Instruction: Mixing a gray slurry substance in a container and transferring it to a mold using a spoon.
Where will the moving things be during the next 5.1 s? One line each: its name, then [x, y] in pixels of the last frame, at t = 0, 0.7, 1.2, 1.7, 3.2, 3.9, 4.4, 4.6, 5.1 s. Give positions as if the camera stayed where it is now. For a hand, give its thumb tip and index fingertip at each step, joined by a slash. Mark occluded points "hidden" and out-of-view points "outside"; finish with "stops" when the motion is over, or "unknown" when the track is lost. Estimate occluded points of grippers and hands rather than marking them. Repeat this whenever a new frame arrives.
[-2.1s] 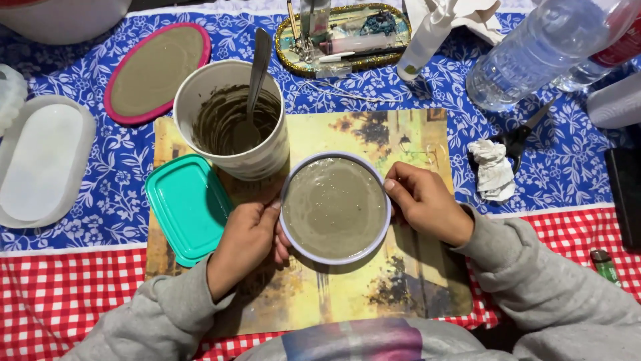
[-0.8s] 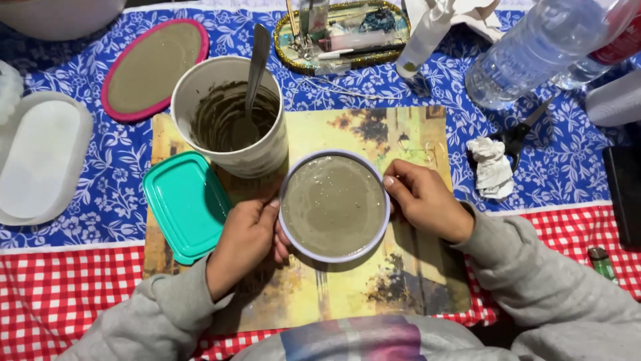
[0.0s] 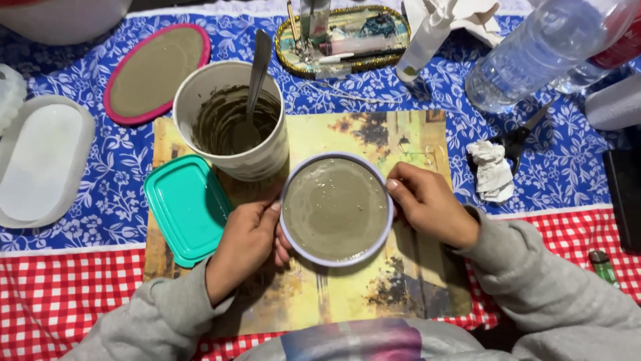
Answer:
left hand: [278, 202]/[294, 215] [271, 201]/[275, 221] [277, 204]/[284, 217] [283, 210]/[287, 210] [284, 210]/[288, 208] [283, 207]/[288, 196] [284, 208]/[292, 199] [283, 207]/[290, 201] [283, 206]/[291, 195]
right hand: [387, 184]/[389, 193] [394, 212]/[396, 218] [395, 184]/[396, 194] [390, 187]/[392, 196] [391, 191]/[395, 202] [394, 189]/[398, 200] [390, 190]/[393, 200] [393, 188]/[396, 200] [388, 189]/[389, 197]

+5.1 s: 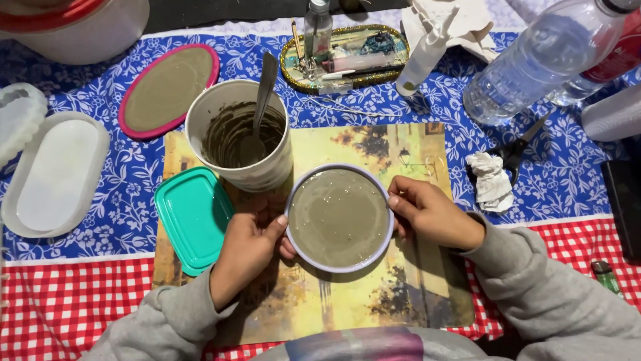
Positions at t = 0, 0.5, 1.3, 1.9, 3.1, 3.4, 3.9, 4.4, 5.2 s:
left hand: [285, 217]/[293, 206] [285, 221]/[291, 204] [284, 219]/[291, 202] [280, 222]/[279, 237] [284, 219]/[295, 230] [286, 218]/[291, 235] [285, 218]/[298, 218] [284, 218]/[296, 212] [286, 218]/[292, 233]

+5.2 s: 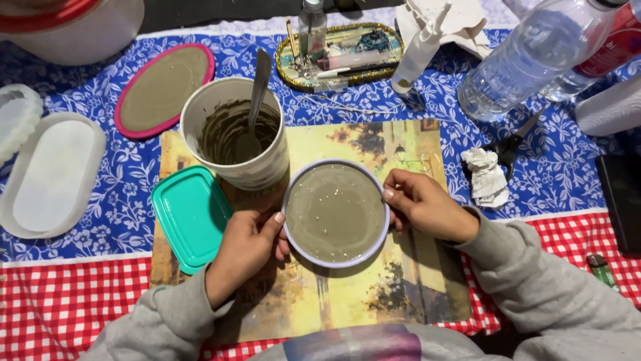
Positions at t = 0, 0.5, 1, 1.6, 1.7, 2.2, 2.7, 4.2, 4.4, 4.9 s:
round lavender mold: [335, 213] [336, 215] [336, 213] [335, 213] [335, 211] [335, 214] [385, 192] stops
white plastic mixing cup: [236, 132] [236, 132] [236, 132] [236, 132] [236, 132] [236, 132] [236, 132] [291, 273] [319, 295] [340, 274]
metal spoon: [257, 99] [257, 99] [257, 99] [257, 99] [257, 99] [257, 99] [257, 99] hidden outside outside
left hand: [283, 215]/[289, 230] [282, 214]/[294, 219] [281, 214]/[293, 212] [280, 212]/[292, 215] [283, 214]/[289, 231] [282, 213]/[288, 234] [258, 233]/[247, 204] [322, 287]/[200, 253] [345, 316]/[242, 313] [340, 290]/[318, 309]
right hand: [384, 194]/[386, 202] [385, 194]/[386, 204] [386, 194]/[387, 202] [386, 192]/[387, 203] [383, 193]/[384, 201] [384, 194]/[383, 202] [409, 165]/[408, 176] [419, 260]/[414, 194] [402, 324]/[406, 280] outside

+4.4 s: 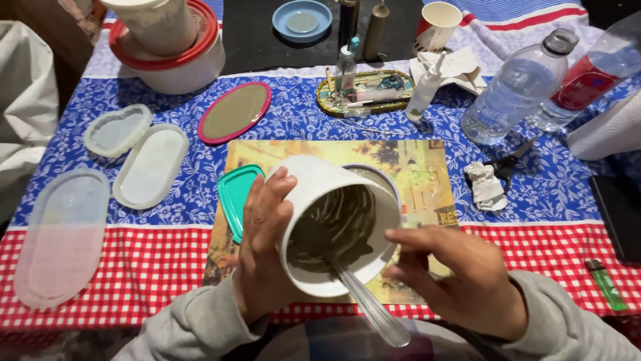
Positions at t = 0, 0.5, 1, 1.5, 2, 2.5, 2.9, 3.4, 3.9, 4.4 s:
white plastic mixing cup: [329, 226] [343, 218] [347, 214] [350, 219] [350, 217] [352, 215] [352, 214] [349, 212] [348, 207] [334, 191]
metal spoon: [359, 293] [364, 284] [387, 232] [374, 216] [392, 243] [385, 242] [394, 237] [390, 237] [400, 240] [408, 236]
left hand: [348, 263]/[284, 206] [346, 244]/[326, 220] [353, 239]/[322, 208] [357, 244]/[321, 204] [352, 241]/[326, 207] [352, 240]/[335, 212] [347, 233]/[347, 220] [342, 230]/[342, 219] [332, 221]/[341, 215] [327, 207]/[329, 198]
right hand: [390, 272]/[391, 232] [396, 347]/[381, 313] [418, 244]/[412, 225] [422, 259]/[395, 230] [425, 268]/[412, 240] [416, 260]/[403, 245] [419, 242]/[412, 231] [418, 245]/[407, 229] [430, 246]/[418, 232] [454, 239]/[436, 230]

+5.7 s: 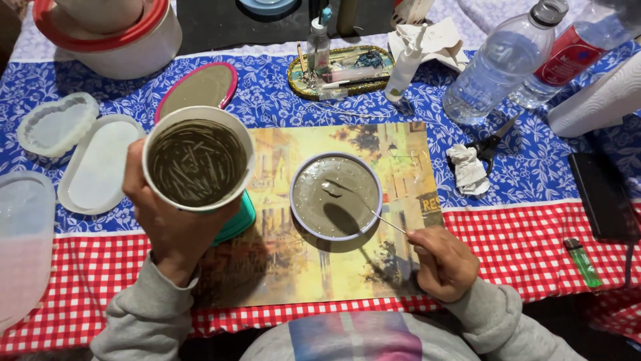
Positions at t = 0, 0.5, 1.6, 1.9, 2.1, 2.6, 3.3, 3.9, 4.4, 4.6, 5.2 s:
white plastic mixing cup: [198, 165] [292, 194] [309, 198] [300, 186] [299, 181] [300, 180] [299, 176] [310, 187] [312, 192] [313, 193] [290, 176]
metal spoon: [379, 216] [396, 200] [376, 222] [407, 212] [400, 220] [393, 204] [382, 204] [355, 210] [352, 210] [354, 210] [374, 198]
left hand: [244, 179]/[156, 134] [307, 225]/[282, 172] [310, 226]/[319, 190] [307, 223]/[322, 189] [303, 205]/[329, 187] [311, 212]/[331, 195] [306, 205]/[311, 193] [305, 217]/[324, 197] [313, 232]/[324, 186] [315, 232]/[319, 186] [305, 208]/[279, 160]
right hand: [422, 242]/[416, 232] [493, 194]/[473, 193] [412, 228]/[399, 218] [450, 215]/[437, 205] [445, 222]/[428, 214] [432, 201]/[414, 198] [421, 203]/[400, 199] [365, 212]/[361, 198] [367, 214]/[361, 204] [369, 211]/[359, 206] [399, 210]/[390, 199]

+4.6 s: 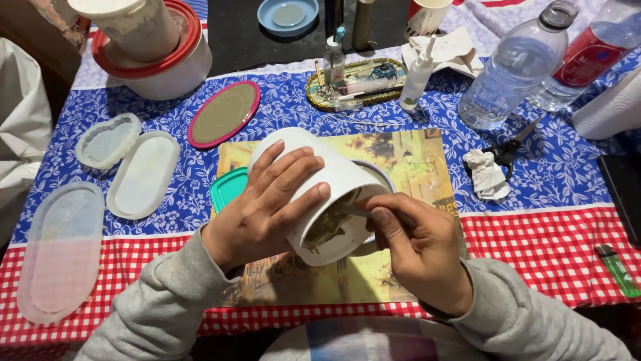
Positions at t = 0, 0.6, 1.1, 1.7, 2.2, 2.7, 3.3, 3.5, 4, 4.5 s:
white plastic mixing cup: [320, 195] [300, 178] [314, 182] [326, 193] [322, 197] [320, 190] [252, 156] [225, 163] [243, 170] [252, 173]
metal spoon: [361, 212] [379, 199] [355, 188] [352, 194] [361, 211] [355, 228] [410, 205] [396, 216] [393, 226] [394, 226]
left hand: [325, 232]/[325, 186] [315, 209]/[287, 162] [329, 222]/[313, 164] [337, 223]/[302, 170] [323, 229]/[296, 173] [315, 209]/[306, 191] [283, 177]/[209, 142] [262, 177]/[179, 152] [278, 181]/[228, 147] [285, 186]/[237, 147]
right hand: [375, 212]/[366, 208] [402, 210]/[395, 200] [360, 202]/[364, 183] [365, 202]/[361, 179] [394, 210]/[377, 202] [370, 233]/[367, 219] [477, 215]/[459, 209] [439, 240]/[433, 227] [440, 252]/[424, 238] [440, 250]/[427, 238]

